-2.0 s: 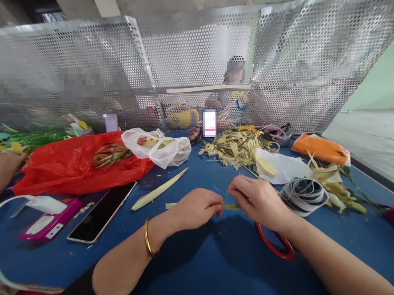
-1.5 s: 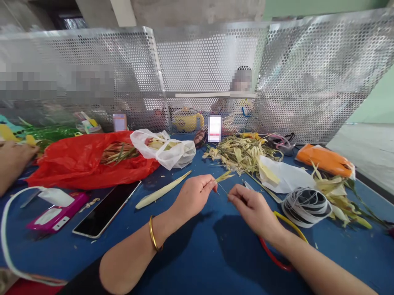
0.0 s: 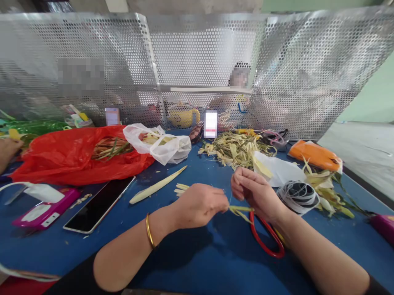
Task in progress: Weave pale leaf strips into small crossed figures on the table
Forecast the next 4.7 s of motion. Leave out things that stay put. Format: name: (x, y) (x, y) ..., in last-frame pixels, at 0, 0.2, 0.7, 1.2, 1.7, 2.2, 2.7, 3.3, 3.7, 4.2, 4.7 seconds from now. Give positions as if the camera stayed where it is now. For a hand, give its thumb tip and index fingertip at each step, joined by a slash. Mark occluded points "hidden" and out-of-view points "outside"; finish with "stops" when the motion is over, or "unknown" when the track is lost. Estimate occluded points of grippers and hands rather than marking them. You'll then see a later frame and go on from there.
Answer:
bundle of pale leaf strips: (209, 201) (206, 182) (210, 200) (193, 193) (206, 189) (198, 206) (203, 208) (204, 221) (206, 221) stops
left hand: (223, 205)/(221, 213) (215, 179)/(216, 190) (223, 205)/(221, 213) (211, 190)/(211, 196) (220, 183)/(220, 194) (213, 213)/(211, 223) (225, 193)/(221, 207) (220, 192)/(223, 196) (215, 188)/(220, 189) stops
right hand: (235, 177)/(241, 188) (231, 178)/(235, 187) (230, 181)/(237, 191) (218, 198)/(223, 207) (228, 182)/(230, 188) (220, 203)/(226, 213) (229, 188)/(231, 192) (226, 182)/(227, 192) (221, 189)/(222, 192) (222, 189)/(223, 198) (223, 189)/(217, 186)

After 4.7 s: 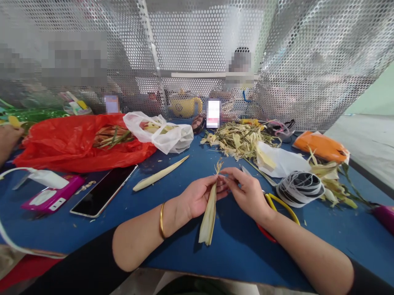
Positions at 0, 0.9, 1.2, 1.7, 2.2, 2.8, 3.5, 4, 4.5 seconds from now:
bundle of pale leaf strips: (211, 210) (204, 209) (202, 209) (206, 215) (206, 216) (208, 223) (206, 227) stops
left hand: (218, 178)/(223, 178) (221, 178)/(220, 178) (218, 176)/(219, 179) (216, 180)/(218, 186) (221, 175)/(221, 181) (221, 183)/(222, 188) (224, 188)/(222, 194) (224, 191)/(224, 196) (226, 191)/(225, 197)
right hand: (227, 178)/(220, 175) (227, 177)/(228, 184) (226, 177)/(227, 185) (227, 177)/(225, 182) (225, 178)/(225, 185) (220, 181)/(226, 188) (221, 177)/(223, 184) (221, 176)/(224, 183) (223, 175)/(222, 177)

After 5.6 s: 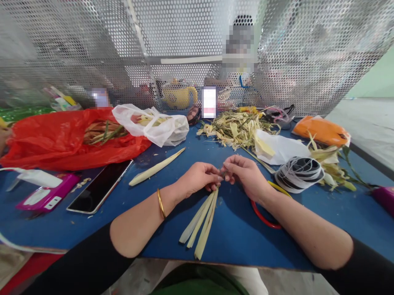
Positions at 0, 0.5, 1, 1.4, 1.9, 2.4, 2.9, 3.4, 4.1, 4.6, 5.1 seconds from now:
left hand: (223, 180)/(222, 180) (222, 174)/(220, 178) (218, 168)/(217, 172) (221, 170)/(218, 174) (228, 182)/(226, 182) (228, 176)/(223, 178) (226, 173)/(221, 175) (224, 173)/(221, 175) (222, 171)/(219, 172) (220, 175)/(218, 173) (218, 177)/(219, 176)
right hand: (223, 164)/(226, 168) (225, 163)/(228, 167) (229, 163)/(231, 168) (220, 168)/(224, 174) (220, 169)/(222, 173) (225, 180)/(223, 182) (226, 175)/(228, 181) (223, 178)/(221, 179) (222, 176)/(225, 180) (225, 172)/(222, 169) (223, 177)/(217, 174)

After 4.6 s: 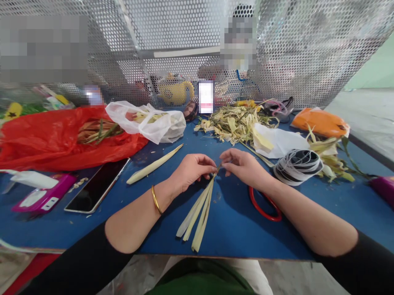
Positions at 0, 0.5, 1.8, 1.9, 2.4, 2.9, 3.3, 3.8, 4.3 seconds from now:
bundle of pale leaf strips: (202, 208) (201, 210) (198, 204) (199, 203) (199, 202) (198, 194) (201, 196) stops
left hand: (218, 170)/(216, 169) (216, 172)/(217, 172) (214, 166)/(218, 168) (214, 165)/(216, 168) (214, 163)/(214, 165) (202, 161)/(201, 164) (207, 157)/(205, 161) (214, 160)/(211, 164) (213, 162)/(211, 166)
right hand: (223, 167)/(220, 165) (221, 173)/(215, 169) (218, 171)/(217, 174) (218, 171)/(218, 174) (219, 166)/(219, 173) (217, 171)/(220, 179) (216, 167)/(221, 174) stops

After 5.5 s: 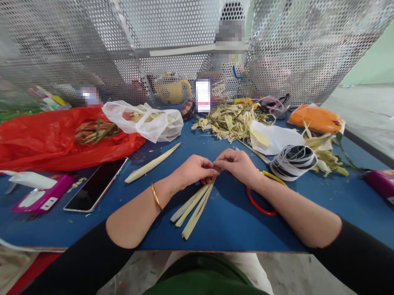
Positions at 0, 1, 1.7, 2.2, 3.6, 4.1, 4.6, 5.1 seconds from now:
bundle of pale leaf strips: (198, 202) (200, 202) (199, 203) (199, 202) (198, 203) (197, 200) (197, 199) (193, 195)
left hand: (220, 173)/(219, 176) (220, 167)/(214, 168) (221, 166)/(215, 168) (217, 167)/(217, 168) (220, 164)/(214, 166) (218, 168)/(214, 166) (215, 168)/(215, 167) (210, 164)/(216, 166)
right hand: (214, 162)/(216, 167) (216, 160)/(219, 159) (222, 167)/(219, 170) (216, 158)/(220, 161) (218, 166)/(222, 170) stops

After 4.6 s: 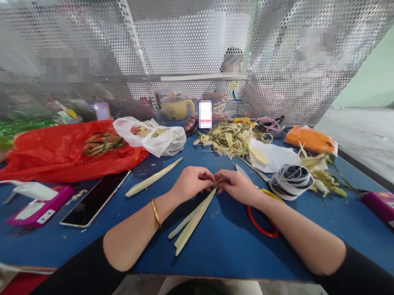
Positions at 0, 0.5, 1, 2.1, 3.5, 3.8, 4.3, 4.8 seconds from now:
bundle of pale leaf strips: (197, 216) (193, 212) (194, 213) (197, 209) (197, 213) (201, 210) (195, 196) (189, 178)
left hand: (215, 184)/(215, 183) (211, 180)/(216, 182) (209, 180)/(212, 182) (211, 174)/(211, 177) (208, 170)/(209, 175) (214, 171)/(211, 172) (223, 168)/(214, 176) (218, 152)/(209, 158)
right hand: (218, 185)/(212, 186) (219, 184)/(213, 181) (220, 184)/(213, 179) (220, 180)/(218, 183) (212, 176)/(215, 181) (214, 174)/(216, 181) (225, 172)/(219, 178) (260, 202)/(254, 196)

